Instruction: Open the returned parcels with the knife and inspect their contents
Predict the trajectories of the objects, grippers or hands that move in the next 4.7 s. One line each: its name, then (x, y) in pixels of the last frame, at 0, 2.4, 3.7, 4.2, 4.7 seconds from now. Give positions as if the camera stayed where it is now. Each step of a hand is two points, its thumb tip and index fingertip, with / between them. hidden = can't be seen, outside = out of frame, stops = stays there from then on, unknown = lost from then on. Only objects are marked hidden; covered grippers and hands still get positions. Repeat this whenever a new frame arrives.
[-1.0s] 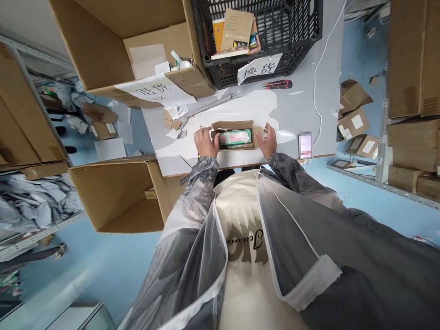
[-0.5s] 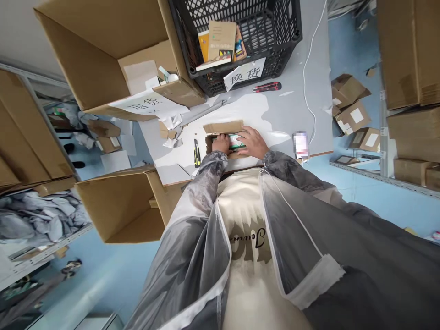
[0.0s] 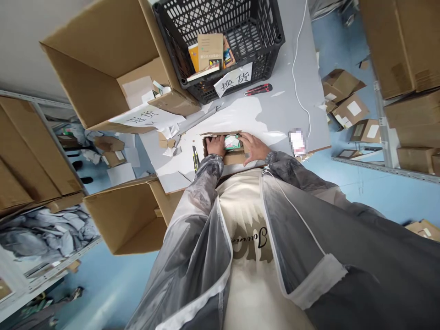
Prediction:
small brown cardboard parcel: (226, 148) (198, 124) stops
green product box: (232, 142) (231, 153) (212, 155) (207, 156) (207, 156)
white cylindrical bottle: hidden hidden (245, 161) (232, 154) (228, 164)
left hand: (224, 150)/(225, 140) (239, 159)/(228, 146) (226, 158)/(216, 149) (223, 143)/(225, 145) (221, 154)/(229, 156)

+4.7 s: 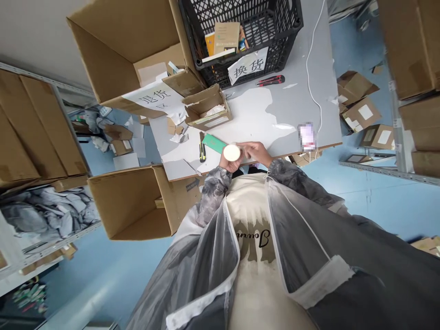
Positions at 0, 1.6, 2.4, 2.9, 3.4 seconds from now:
green product box: (214, 143) (224, 149) (222, 138) (199, 148) (208, 143)
left hand: (227, 143)/(234, 146) (217, 135)/(216, 133) (206, 173)/(202, 167) (196, 144)/(194, 144) (203, 136)/(217, 137)
right hand: (237, 148)/(236, 149) (238, 159)/(238, 141) (228, 149)/(234, 130) (219, 146)/(223, 110) (205, 149)/(212, 129)

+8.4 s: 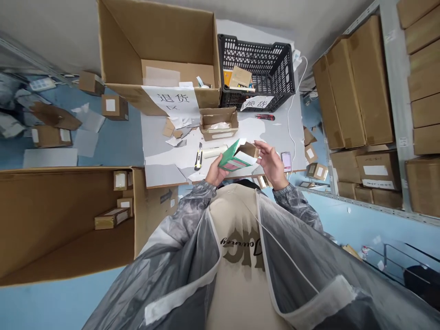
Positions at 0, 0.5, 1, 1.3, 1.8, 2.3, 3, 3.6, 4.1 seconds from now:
green product box: (236, 157) (251, 163) (251, 154) (251, 149) (250, 143) (241, 146) (240, 151) (244, 158) (249, 147)
white cylindrical bottle: (214, 151) (214, 151) (215, 153) (220, 145) (262, 132) (257, 144) (244, 145) hidden hidden
right hand: (263, 152)/(252, 142) (239, 174)/(245, 151) unknown

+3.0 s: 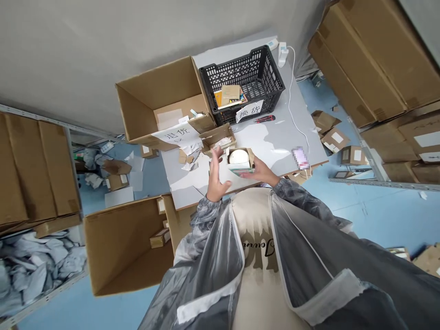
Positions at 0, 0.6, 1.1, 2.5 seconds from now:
green product box: (241, 162) (250, 166) (250, 156) (224, 142)
left hand: (233, 169)/(217, 144) (248, 195)/(240, 164) (243, 173)/(240, 162) (227, 152)/(205, 150)
right hand: (239, 176)/(239, 154) (242, 178)/(243, 169) (240, 169)/(243, 162) (234, 124)/(229, 133)

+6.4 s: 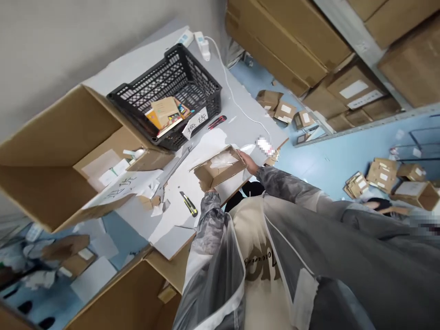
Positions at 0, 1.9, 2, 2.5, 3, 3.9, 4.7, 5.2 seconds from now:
small brown cardboard parcel: (220, 170) (342, 94) (331, 104) (331, 104) hidden hidden hidden hidden
right hand: (235, 146)/(231, 149) (353, 109)/(341, 106) (340, 117)/(330, 115) (310, 125)/(298, 129) (282, 123)/(273, 127) (204, 230)/(203, 223) (161, 295)/(171, 279) outside

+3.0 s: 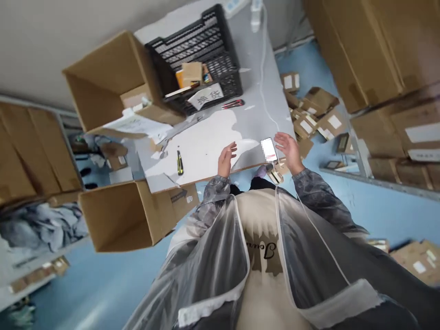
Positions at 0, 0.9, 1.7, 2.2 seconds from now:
left hand: (228, 147)/(235, 143) (158, 207)/(169, 195) (143, 236)/(157, 223) (123, 260)/(135, 247)
right hand: (285, 134)/(277, 135) (163, 186)/(169, 182) (124, 210)/(138, 206) (103, 249)/(117, 242)

